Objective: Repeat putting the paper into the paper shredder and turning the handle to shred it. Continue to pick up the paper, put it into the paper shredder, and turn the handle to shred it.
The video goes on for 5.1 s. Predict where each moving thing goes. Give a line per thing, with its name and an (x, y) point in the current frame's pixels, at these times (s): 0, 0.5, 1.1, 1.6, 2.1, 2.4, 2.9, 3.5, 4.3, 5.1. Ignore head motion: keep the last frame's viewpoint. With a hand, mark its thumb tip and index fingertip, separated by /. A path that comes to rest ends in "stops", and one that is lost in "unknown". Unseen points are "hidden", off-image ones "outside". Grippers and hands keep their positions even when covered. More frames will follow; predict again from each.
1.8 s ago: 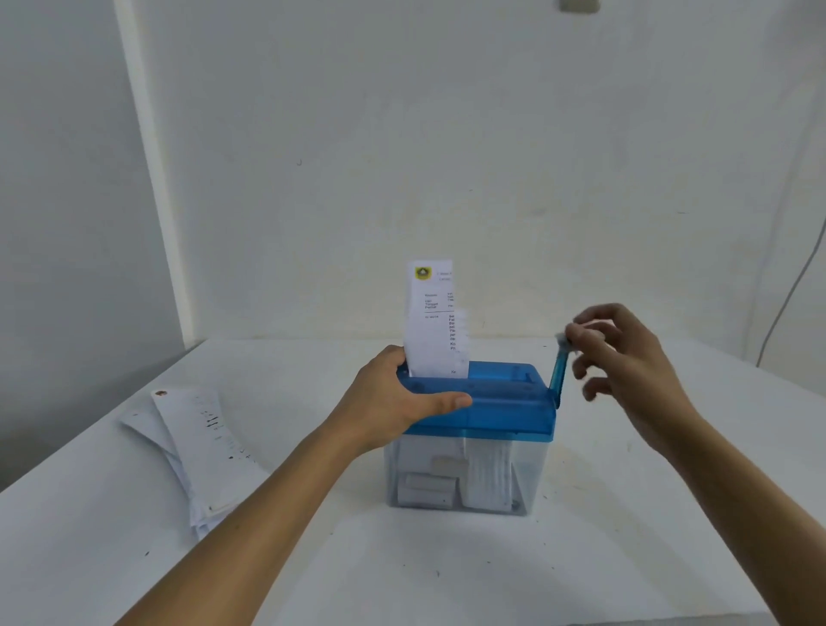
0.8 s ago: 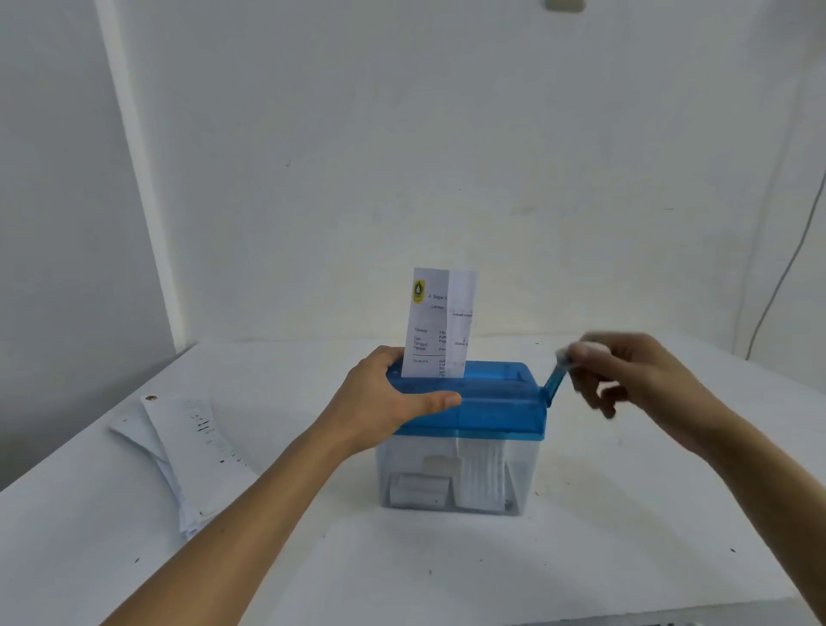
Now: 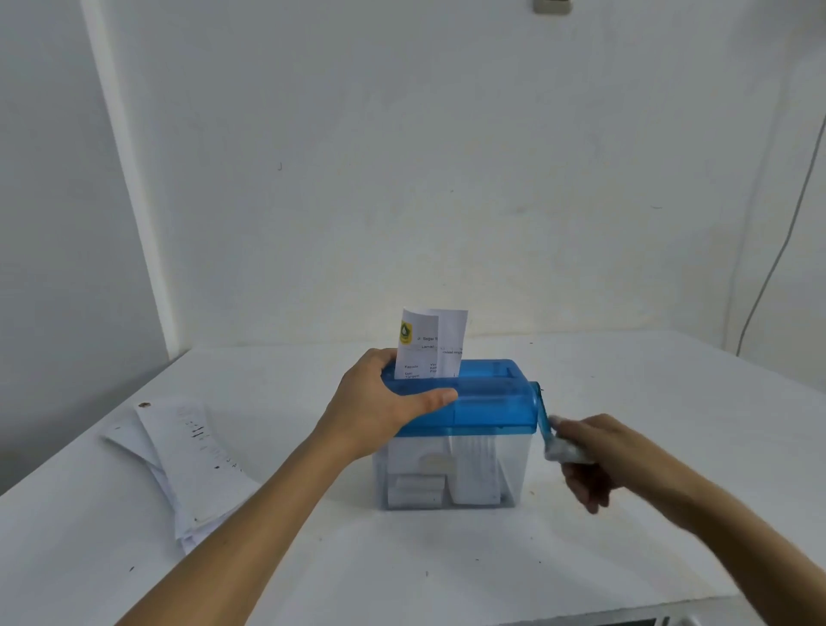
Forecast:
left hand: (450, 389)/(413, 343) (449, 391)/(417, 349) (452, 387)/(412, 360) (453, 388)/(420, 352) (454, 388)/(420, 351) (454, 386)/(422, 350) (455, 388)/(421, 350) (459, 395)/(432, 355) (304, 413)/(298, 400) (170, 471)/(169, 484)
right hand: (542, 418)/(565, 475) (537, 317)/(544, 326) (512, 458)/(517, 440) (552, 362)/(548, 362) (500, 337)/(515, 321) (510, 414)/(514, 413) (574, 422)/(564, 393) (526, 381)/(519, 387) (418, 293)/(407, 289) (213, 475)/(233, 464)

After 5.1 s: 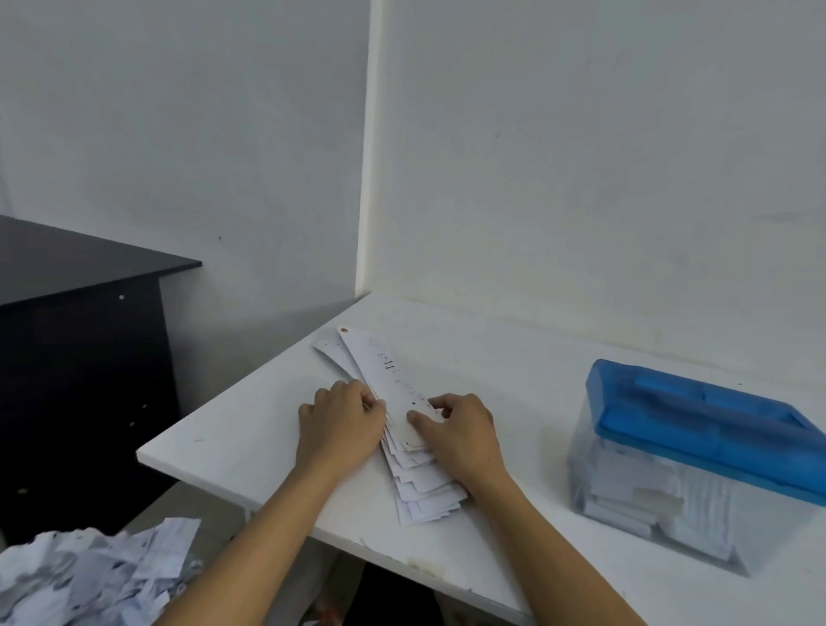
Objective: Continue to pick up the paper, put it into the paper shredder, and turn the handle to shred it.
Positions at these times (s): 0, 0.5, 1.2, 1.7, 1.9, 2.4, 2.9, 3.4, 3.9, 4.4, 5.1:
blue hand-crank paper shredder: (693, 465) (693, 465) (693, 465) (693, 465) (693, 465) (693, 465) (693, 465) (693, 465) (693, 465) (693, 465) (712, 481)
paper strips with brown emblem: (388, 386) (396, 364) (396, 357) (415, 341) (431, 284) (638, 278) (794, 363) (777, 368) (770, 387) (773, 388) outside
left hand: (374, 393)/(371, 403) (384, 380)/(383, 400) (387, 379)/(370, 411) (399, 373)/(401, 393) (434, 348)/(437, 358) (610, 275)/(629, 273) (744, 386)/(750, 376) (743, 390)/(730, 378) (732, 396)/(716, 389) (732, 396)/(714, 380) outside/(734, 429)
right hand: (410, 410)/(420, 406) (443, 392)/(435, 397) (435, 392)/(435, 406) (454, 379)/(451, 392) (461, 351)/(457, 361) (674, 281)/(648, 286) (814, 366)/(795, 377) (789, 381)/(776, 378) outside/(815, 403) (776, 527)/(770, 478) (819, 563)/outside

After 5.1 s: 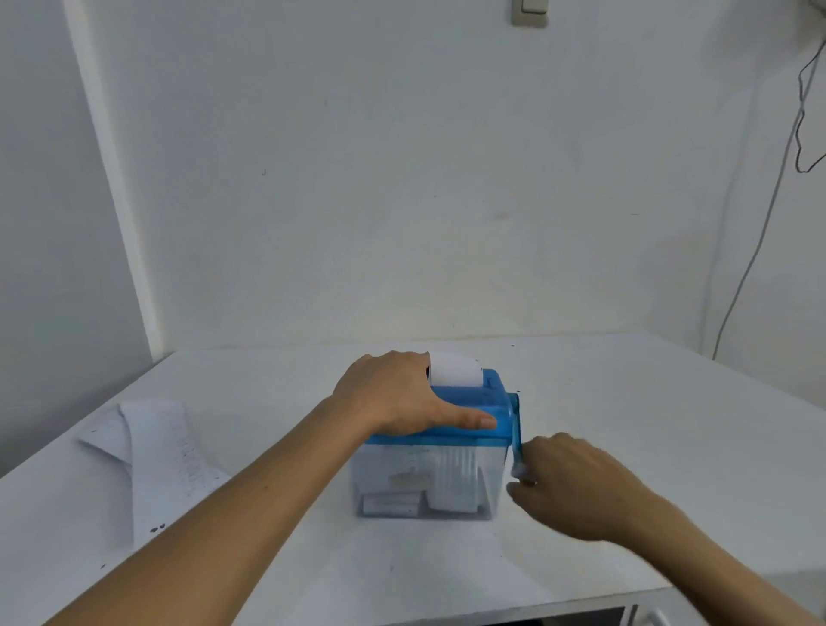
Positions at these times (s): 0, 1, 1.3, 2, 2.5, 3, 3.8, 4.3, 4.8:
blue hand-crank paper shredder: (431, 443) (415, 433) (408, 429) (410, 429) (411, 428) (404, 433) (411, 438) stops
paper strips with brown emblem: (454, 369) (428, 358) stops
left hand: (497, 418)/(446, 394) (465, 423)/(410, 393) (462, 417)/(416, 383) (458, 417)/(414, 386) (463, 415)/(419, 382) (461, 420)/(429, 371) (464, 423)/(435, 371) (467, 433)/(436, 372) (468, 429)/(434, 374)
right hand: (510, 474)/(533, 483) (488, 418)/(485, 433) (503, 397)/(508, 428) (480, 315)/(490, 336) (486, 408)/(482, 428) (489, 381)/(497, 422) (491, 406)/(492, 433) (513, 363)/(519, 407) (488, 357)/(493, 381)

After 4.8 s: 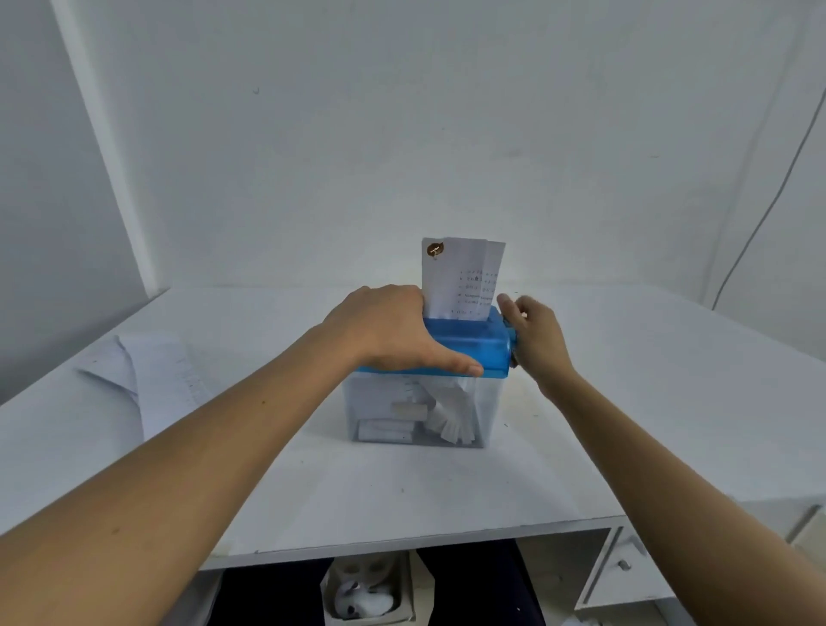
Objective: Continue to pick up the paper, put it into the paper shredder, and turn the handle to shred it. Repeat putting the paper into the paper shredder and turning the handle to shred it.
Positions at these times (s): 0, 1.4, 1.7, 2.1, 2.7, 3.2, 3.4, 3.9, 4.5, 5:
left hand: (482, 364)/(445, 312) (487, 358)/(436, 312) (486, 360)/(432, 324) (483, 362)/(436, 323) (483, 357)/(430, 321) (481, 361)/(431, 329) (483, 357)/(431, 327) (485, 355)/(435, 324) (387, 266)/(378, 220) (188, 407)/(132, 436)
right hand: (500, 297)/(504, 321) (511, 375)/(499, 368) (535, 340)/(542, 346) (524, 258)/(524, 275) (507, 376)/(522, 397) (563, 225)/(603, 247) (481, 228)/(488, 252) (464, 316)/(454, 346) (412, 286)/(410, 299) (253, 344)/(245, 350)

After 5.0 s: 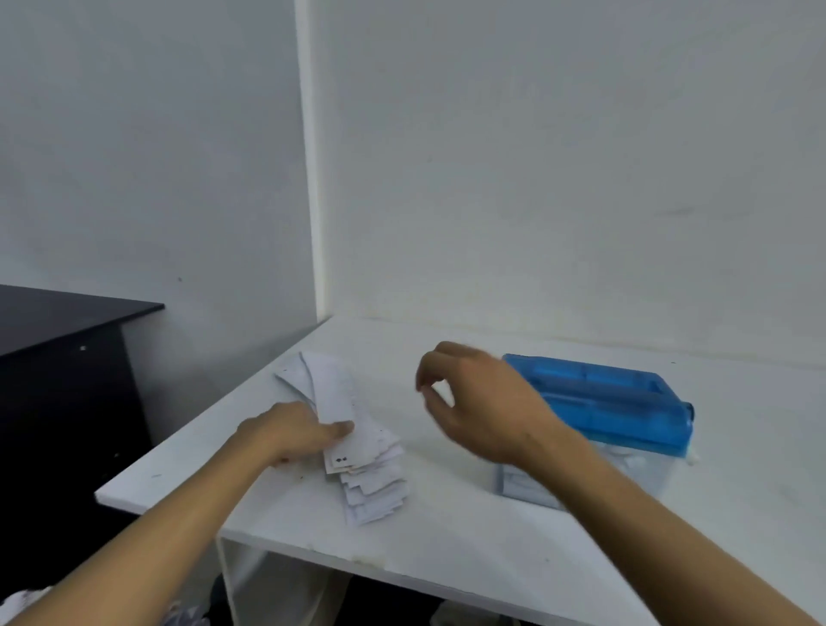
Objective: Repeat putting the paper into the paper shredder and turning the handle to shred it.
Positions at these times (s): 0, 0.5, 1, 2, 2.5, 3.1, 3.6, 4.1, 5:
paper strips with two dark dots: (337, 409) (340, 410) (348, 418) (417, 334) (548, 329) (553, 344) (554, 351) stops
left hand: (352, 424)/(308, 438) (336, 429)/(325, 447) (337, 425)/(331, 438) (406, 339)/(413, 308) (535, 351)/(540, 317) (541, 357)/(545, 339) (547, 362)/(554, 353) (542, 365)/(546, 365) (604, 381)/(552, 350)
right hand: (426, 383)/(417, 386) (348, 440)/(371, 422) (359, 421)/(362, 432) (436, 321)/(421, 316) (561, 346)/(560, 337) (576, 350)/(571, 349) (711, 360)/(680, 342) (665, 508)/(644, 444) (650, 335)/(678, 348)

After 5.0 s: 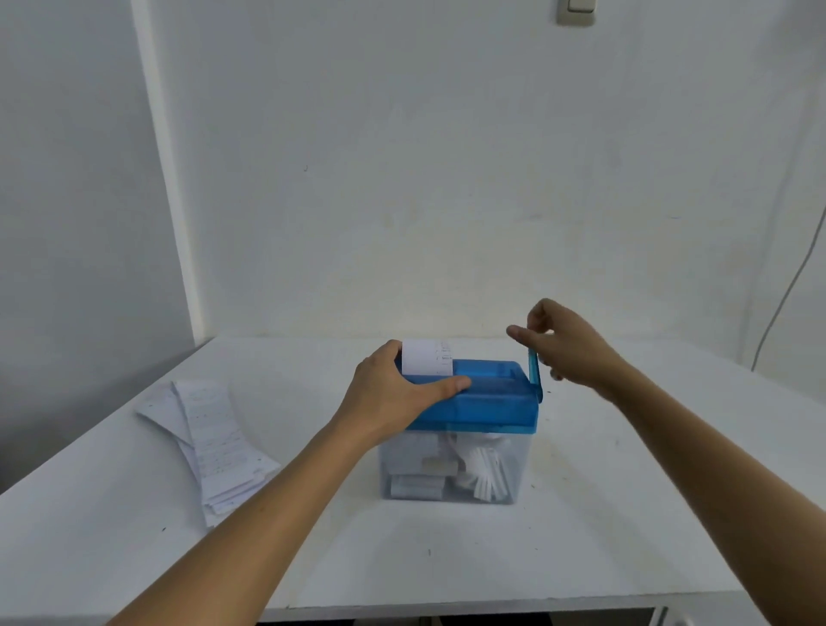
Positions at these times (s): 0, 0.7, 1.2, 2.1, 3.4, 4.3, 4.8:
left hand: (466, 373)/(425, 350) (471, 387)/(428, 358) stops
right hand: (506, 326)/(528, 336) (550, 406)/(555, 467) (520, 303)/(528, 340) (548, 355)/(567, 356) (555, 354)/(575, 362) (547, 462)/(557, 456) (520, 331)/(540, 331)

